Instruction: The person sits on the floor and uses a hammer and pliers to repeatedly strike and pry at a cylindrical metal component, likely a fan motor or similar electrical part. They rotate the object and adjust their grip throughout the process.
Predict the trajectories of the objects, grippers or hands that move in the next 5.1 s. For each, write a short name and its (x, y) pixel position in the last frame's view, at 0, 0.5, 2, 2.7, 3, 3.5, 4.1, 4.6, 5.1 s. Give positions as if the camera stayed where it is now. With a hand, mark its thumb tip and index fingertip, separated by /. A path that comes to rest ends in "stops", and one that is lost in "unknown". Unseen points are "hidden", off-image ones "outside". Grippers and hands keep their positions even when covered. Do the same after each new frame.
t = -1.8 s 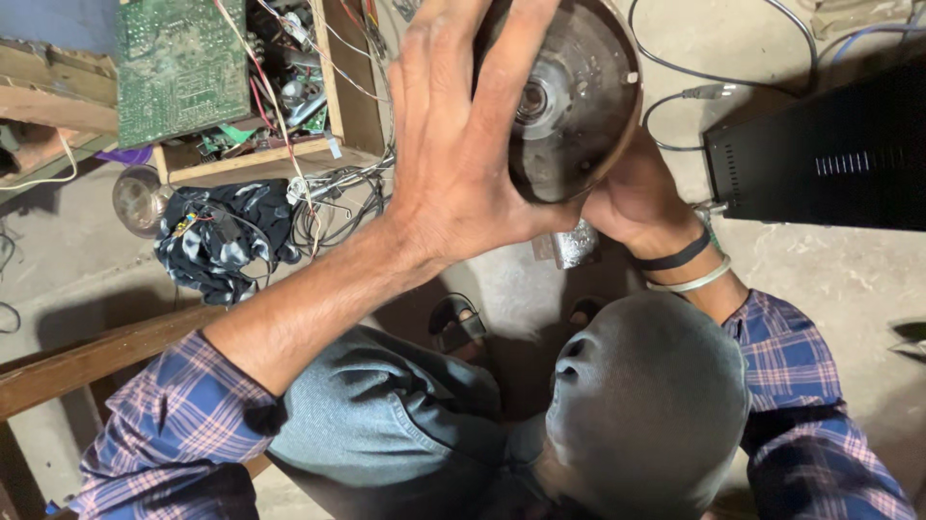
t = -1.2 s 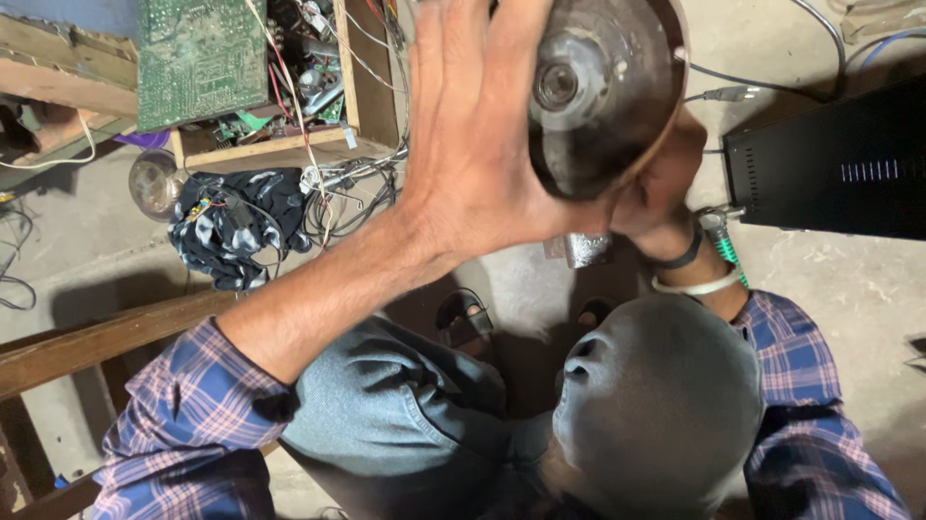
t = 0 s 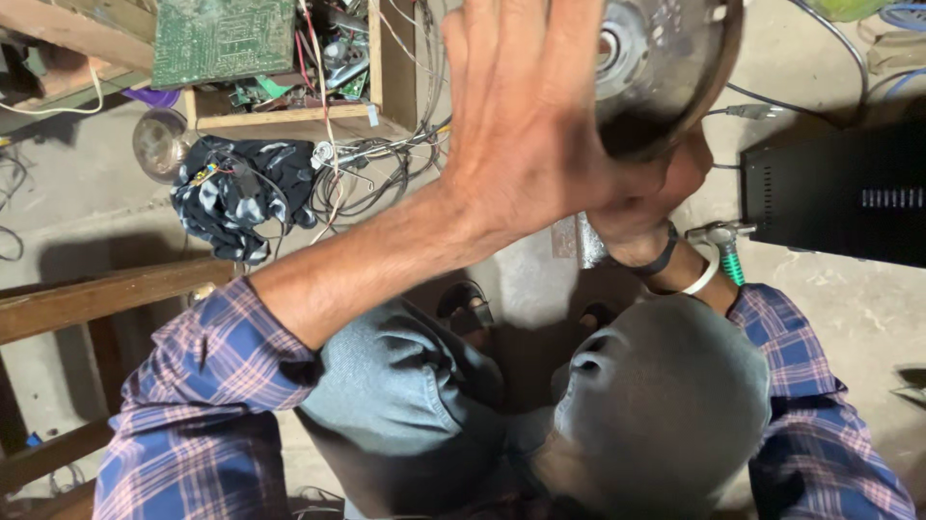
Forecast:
round metal fan motor cover: (644, 51) (647, 55) (659, 93) (672, 104) (674, 85) (672, 91) (644, 68) (629, 82) (615, 140)
right hand: (582, 141)/(640, 79) (658, 152)/(655, 102) (715, 114)/(713, 60) (736, 106)/(732, 70) (725, 108)/(729, 61) (724, 106)/(738, 47) (642, 112)/(678, 43) (610, 130)/(641, 49) (643, 173)/(661, 131)

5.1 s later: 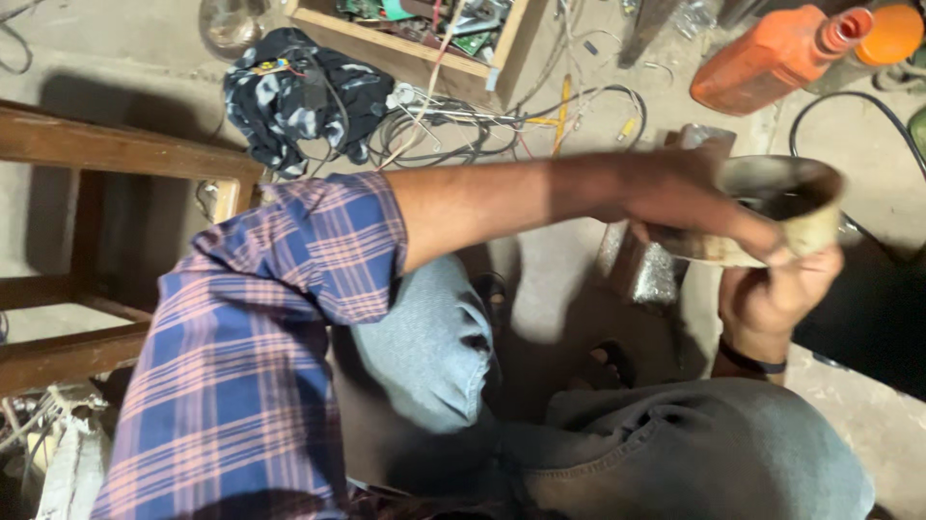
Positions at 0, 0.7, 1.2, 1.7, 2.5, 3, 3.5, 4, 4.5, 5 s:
round metal fan motor cover: (760, 209) (551, 179) (442, 251) (505, 216) (604, 257) (644, 202) (626, 200) (632, 209) (637, 207) (595, 220)
red and yellow handled pliers: hidden hidden hidden (632, 54) (665, 161) (688, 241) (700, 226) (678, 234) (667, 239) (742, 268)
left hand: (765, 255)/(720, 211) (514, 227)/(563, 149) (375, 259)/(431, 233) (444, 205)/(503, 198) (567, 231)/(616, 238) (639, 252)/(634, 137) (618, 243)/(620, 139) (624, 264)/(622, 149) (643, 271)/(626, 142) (545, 222)/(595, 193)
right hand: (774, 251)/(803, 218) (676, 180)/(679, 167) (578, 28)/(583, 24) (617, 59)/(644, 65) (734, 392)/(750, 375) (677, 240)/(694, 189) (683, 231)/(671, 210) (675, 251)/(693, 205) (669, 260)/(674, 225) (730, 268)/(722, 249)

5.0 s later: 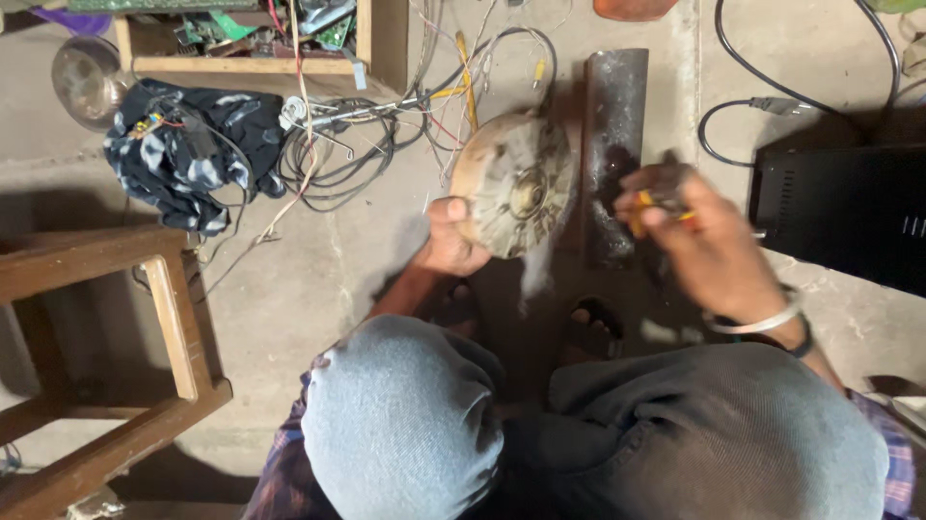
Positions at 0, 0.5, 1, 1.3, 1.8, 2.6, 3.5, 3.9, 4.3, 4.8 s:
round metal fan motor cover: (512, 185) (534, 207) (550, 229) (552, 238) (559, 252) (557, 243) (538, 221) (527, 186) (530, 196) (521, 179)
red and yellow handled pliers: (663, 202) (614, 159) (621, 165) (607, 152) (639, 162) (628, 183) (671, 212) (608, 164) (609, 120) (598, 174)
left hand: (457, 206)/(507, 153) (484, 167)/(551, 182) (503, 179)/(565, 186) (509, 185)/(569, 206) (519, 191)/(579, 222) (518, 185)/(580, 216) (484, 193)/(545, 174) (475, 166)/(534, 147) (472, 174)/(539, 155) (502, 193)/(518, 126)
right hand: (649, 207)/(639, 186) (632, 162)/(598, 126) (657, 164)/(600, 132) (634, 179)/(573, 175) (654, 173)/(600, 188) (636, 174)/(604, 171) (661, 226)/(637, 187) (605, 175)/(591, 125) (634, 160)/(607, 111) (560, 177)/(575, 152)

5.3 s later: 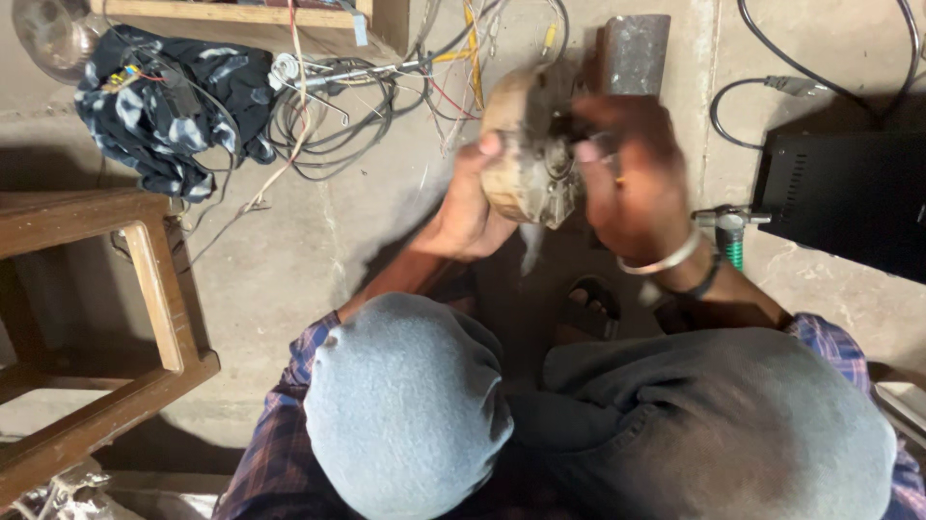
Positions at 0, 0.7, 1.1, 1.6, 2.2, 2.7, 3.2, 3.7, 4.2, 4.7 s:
round metal fan motor cover: (530, 147) (555, 185) (560, 189) (560, 182) (559, 174) (559, 155) (569, 127) (554, 124) (569, 140) (562, 133)
red and yellow handled pliers: (596, 149) (695, 200) (684, 180) (702, 192) (679, 181) (646, 182) (619, 203) (625, 193) stops
left hand: (486, 130)/(551, 123) (480, 144)/(552, 140) (495, 144)/(564, 144) (497, 144)/(558, 134) (509, 137)/(568, 134) (527, 144)/(569, 134) (591, 210)/(560, 52) (576, 207)/(544, 49) (586, 219)/(559, 64) (591, 214)/(559, 61)
right hand: (595, 140)/(609, 106) (630, 210)/(662, 165) (646, 213)/(647, 175) (644, 196)/(654, 165) (637, 189)/(657, 159) (612, 191)/(640, 147) (618, 148)/(595, 125) (620, 164)/(589, 145) (603, 160)/(583, 150) (618, 149)/(597, 142)

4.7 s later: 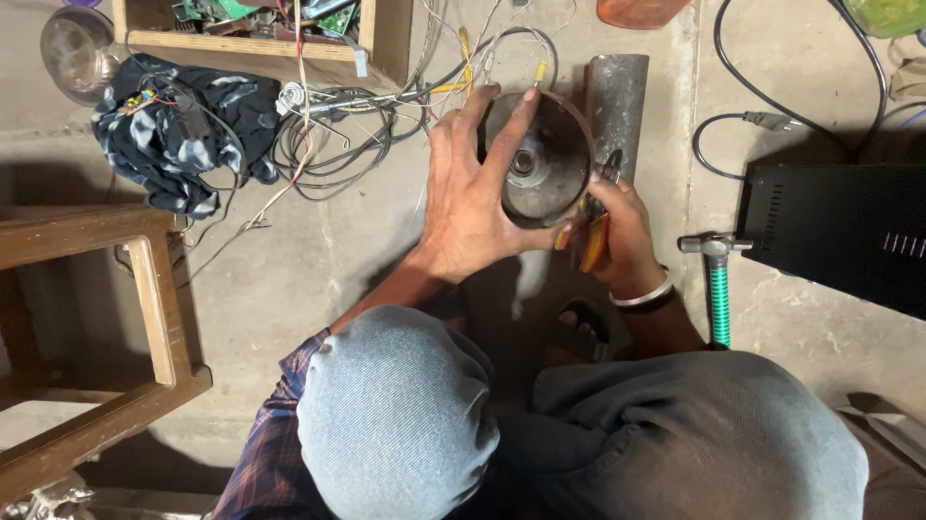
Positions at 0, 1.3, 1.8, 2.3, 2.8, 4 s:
round metal fan motor cover: (537, 159) (509, 190) (528, 180) (569, 175) (600, 166) (588, 223)
red and yellow handled pliers: (598, 214) (535, 298) stops
left hand: (566, 234)/(532, 94) (513, 234)/(487, 147) (539, 232)/(489, 123) (580, 231)/(530, 110) (566, 205)/(521, 111) (537, 237)/(538, 220)
right hand: (595, 175)/(576, 168) (523, 313)/(526, 292) (605, 190)/(607, 181) (606, 203)/(617, 175) (606, 192)/(629, 130) (601, 258)/(616, 247)

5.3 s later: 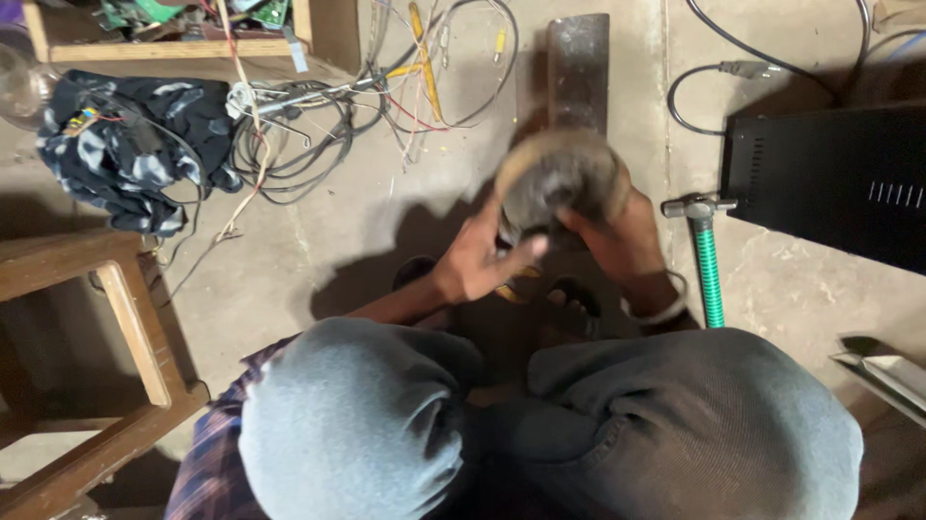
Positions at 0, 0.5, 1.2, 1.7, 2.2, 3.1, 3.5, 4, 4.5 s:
round metal fan motor cover: (560, 188) (558, 177) (552, 228) (558, 161) (548, 222) (567, 139) (572, 133) (578, 131) (580, 132)
green-handled hammer: (706, 257) (706, 257) (706, 257) (706, 257) (706, 257) (706, 257) (690, 242) (586, 200) (608, 212)
left hand: (537, 238)/(515, 179) (539, 170)/(531, 154) (532, 222)/(523, 204) (539, 152)/(533, 140) (528, 218)/(515, 206) (578, 122)/(563, 71) (584, 118)/(577, 68) (587, 115)/(577, 69) (597, 116)/(582, 75)
right hand: (562, 212)/(578, 174) (585, 181)/(604, 151) (576, 232)/(590, 203) (581, 161)/(592, 134) (578, 218)/(599, 192) (669, 204)/(698, 181) (689, 255)/(703, 242) (656, 217)/(659, 168) (663, 215)/(660, 175)

